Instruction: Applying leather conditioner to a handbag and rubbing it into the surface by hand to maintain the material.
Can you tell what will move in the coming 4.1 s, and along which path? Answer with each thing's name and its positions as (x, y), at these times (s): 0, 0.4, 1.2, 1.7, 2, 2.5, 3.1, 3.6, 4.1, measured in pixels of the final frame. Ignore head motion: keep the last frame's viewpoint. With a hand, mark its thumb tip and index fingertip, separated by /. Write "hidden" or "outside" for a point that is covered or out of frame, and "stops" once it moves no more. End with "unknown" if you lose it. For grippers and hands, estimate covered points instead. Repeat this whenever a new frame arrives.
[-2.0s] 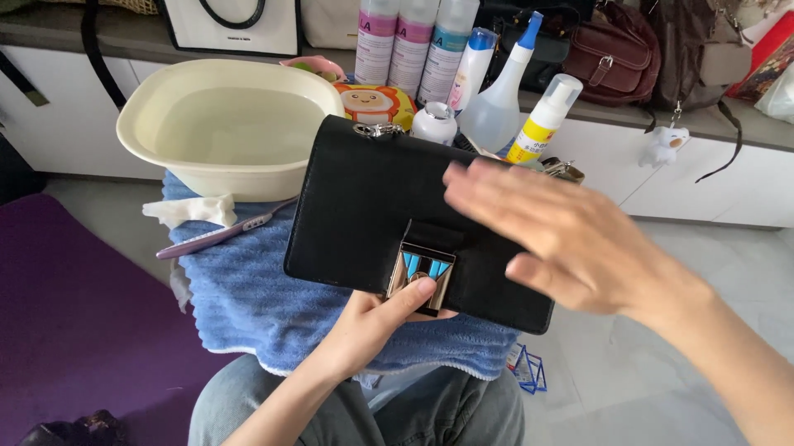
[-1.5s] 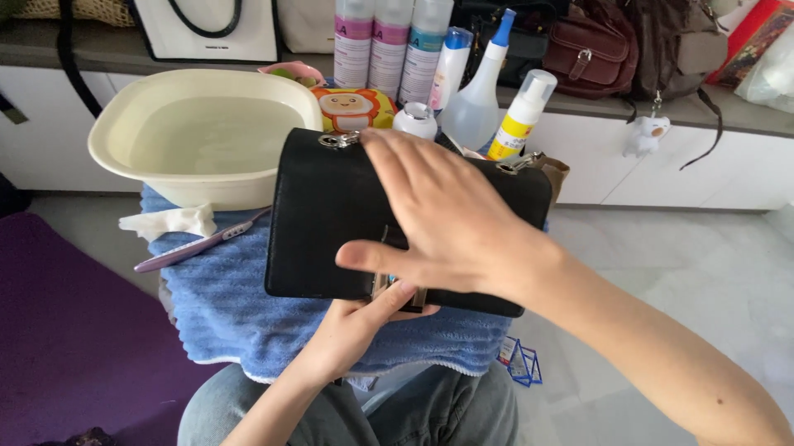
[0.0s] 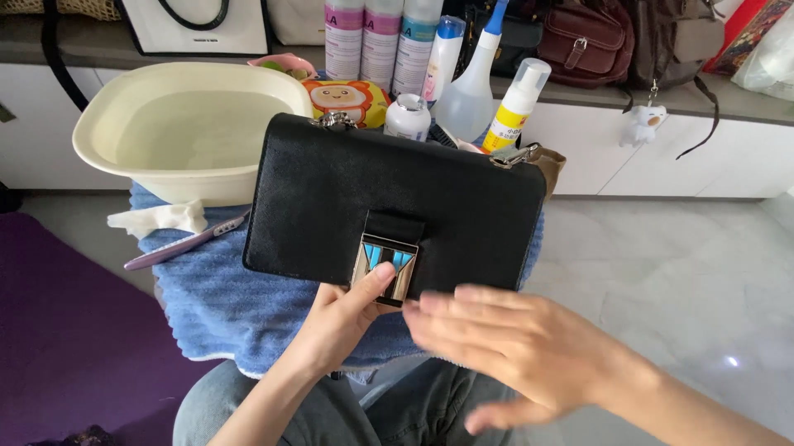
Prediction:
left hand: (389, 270)/(384, 294) (391, 271)/(419, 267) (391, 270)/(411, 280) (390, 271)/(407, 280) (389, 268)/(411, 269) (392, 269)/(411, 251) (376, 259)/(385, 228) (385, 254)/(377, 215) (381, 260)/(389, 237)
right hand: (469, 418)/(422, 327) (544, 301)/(502, 244) (555, 266)/(565, 302) (540, 264)/(569, 272) (466, 350)/(453, 267) (460, 335)/(431, 248) (426, 309)/(403, 242) (430, 320)/(391, 240) (394, 343)/(344, 251)

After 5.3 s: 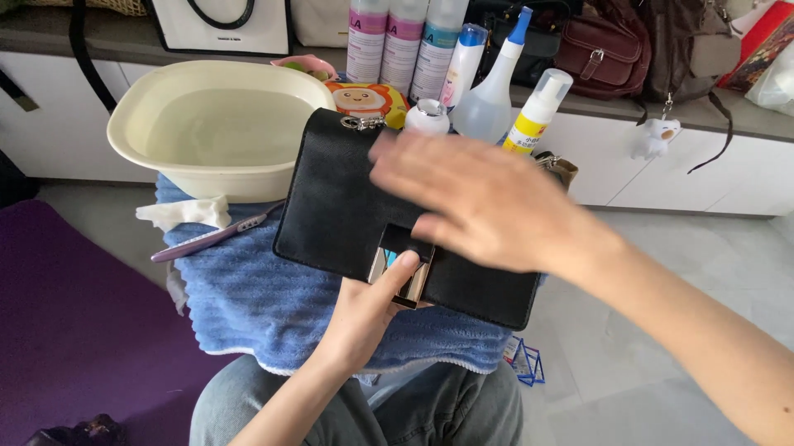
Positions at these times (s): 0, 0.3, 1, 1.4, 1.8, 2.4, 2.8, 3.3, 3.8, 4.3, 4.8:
black leather handbag with brown monogram body: (419, 218) (418, 215) (422, 218) (424, 219) (419, 216) (417, 221) (417, 219) (420, 209) (409, 213) (382, 239) (455, 165)
left hand: (413, 256)/(417, 240) (420, 257)/(411, 272) (421, 263)/(404, 216) (412, 263)/(403, 227) (413, 259)/(403, 211) (412, 262)/(394, 297) (402, 254)/(408, 234) (406, 242)/(418, 217) (397, 247)/(402, 221) (301, 344)/(289, 299) (381, 250)/(323, 125)
right hand: (419, 224)/(376, 167) (422, 140)/(463, 184) (364, 269)/(374, 165) (321, 285)/(277, 215) (416, 308)/(392, 214) (495, 328)/(485, 231) (487, 353)/(466, 266) (506, 324)/(497, 247) (570, 238)/(560, 192) (561, 259)/(524, 229) (594, 97)/(562, 81)

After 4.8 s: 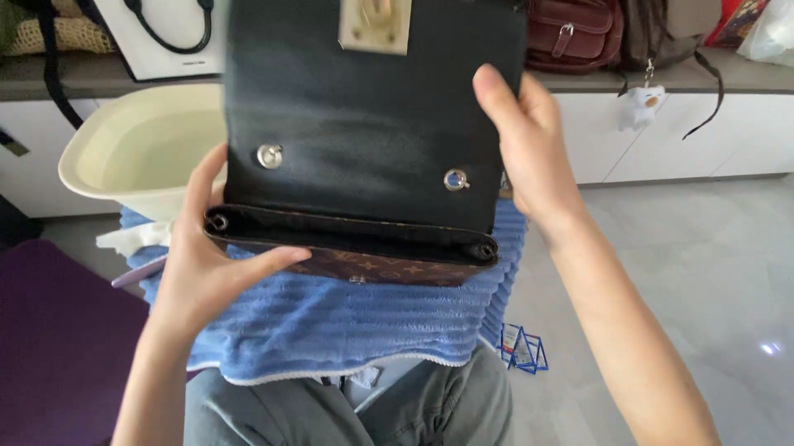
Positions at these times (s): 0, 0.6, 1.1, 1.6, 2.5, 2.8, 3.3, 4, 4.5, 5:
black leather handbag with brown monogram body: (362, 161) (349, 240) (344, 274) (268, 247) (379, 264) (374, 260) (374, 250) stops
left hand: (302, 253)/(223, 137) (294, 272)/(233, 222) (494, 354)/(401, 304) (427, 419)/(381, 371) (295, 180)/(288, 177) (289, 198)/(264, 165) (285, 222)/(283, 191) (280, 219)/(295, 196) (281, 221)/(295, 198) (282, 222)/(298, 202)
right hand: (485, 76)/(465, 64) (435, 188)/(429, 208) (429, 238)/(429, 216) (400, 374)/(387, 408) (456, 244)/(463, 211) (454, 216)/(449, 216) (399, 91)/(390, 92) (416, 38)/(393, 51) (392, 291)/(380, 230) (371, 337)/(347, 262)

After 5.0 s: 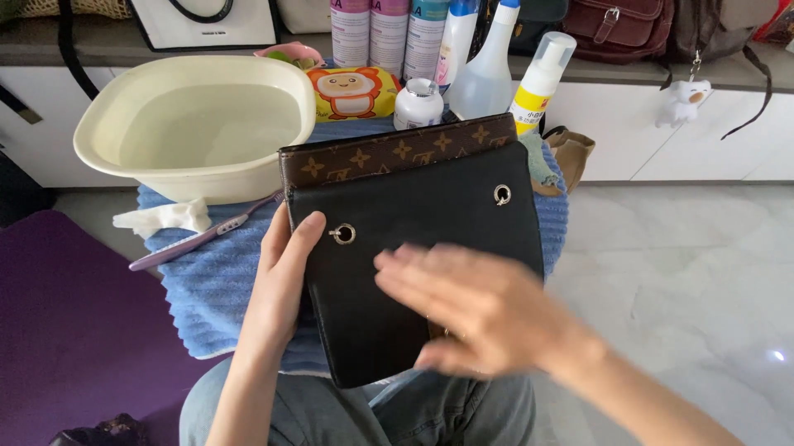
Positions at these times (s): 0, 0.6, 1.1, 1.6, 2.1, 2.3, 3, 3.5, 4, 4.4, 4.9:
black leather handbag with brown monogram body: (416, 245) (414, 248) (413, 251) (413, 247) (417, 243) (419, 246) (419, 247) (424, 249) (444, 251) (419, 239) (421, 239)
left hand: (318, 216)/(332, 194) (316, 214)/(325, 184) (313, 215)/(326, 186) (312, 214)/(323, 183) (295, 211)/(296, 191) (289, 241)/(282, 203) (290, 210)/(307, 233) (303, 214)/(311, 225) (341, 200)/(354, 161) (312, 190)/(330, 174) (312, 192)/(327, 179)
right hand: (413, 349)/(388, 265) (403, 332)/(385, 237) (376, 395)/(348, 298) (372, 420)/(330, 337) (364, 354)/(341, 264) (333, 397)/(295, 295) (344, 362)/(350, 250) (312, 392)/(298, 282) (354, 328)/(361, 228) (378, 301)/(387, 216) (356, 348)/(364, 252)

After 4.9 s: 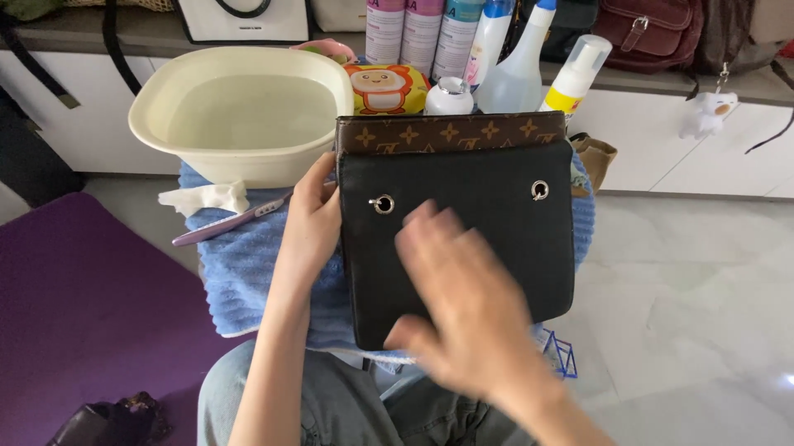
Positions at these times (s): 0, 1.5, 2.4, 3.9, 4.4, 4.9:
right hand: (395, 328)/(406, 236) (407, 325)/(391, 255) (386, 355)/(370, 282) (429, 369)/(415, 281) (421, 379)/(405, 294) (460, 343)/(440, 280)

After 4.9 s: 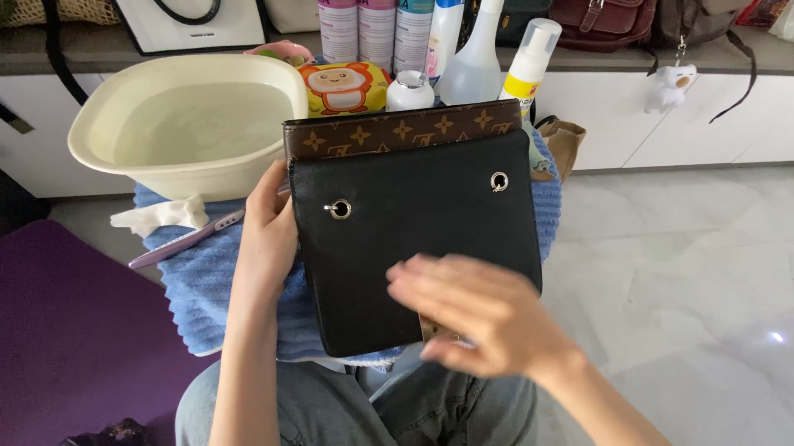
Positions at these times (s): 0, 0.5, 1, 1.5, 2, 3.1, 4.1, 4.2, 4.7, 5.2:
left hand: (311, 183)/(326, 161) (314, 182)/(326, 162) (313, 188)/(325, 167) (314, 188)/(326, 167) (308, 181)/(312, 156) (303, 178)/(314, 150) (306, 180)/(317, 154) (304, 181)/(317, 155) (305, 179)/(320, 160) (305, 179)/(320, 161)
right hand: (423, 341)/(400, 279) (466, 312)/(452, 257) (439, 327)/(449, 248) (422, 274)/(424, 198) (325, 260)/(316, 166) (446, 247)/(494, 179) (485, 343)/(488, 262) (470, 358)/(483, 270) (463, 383)/(460, 292) (498, 352)/(498, 282)

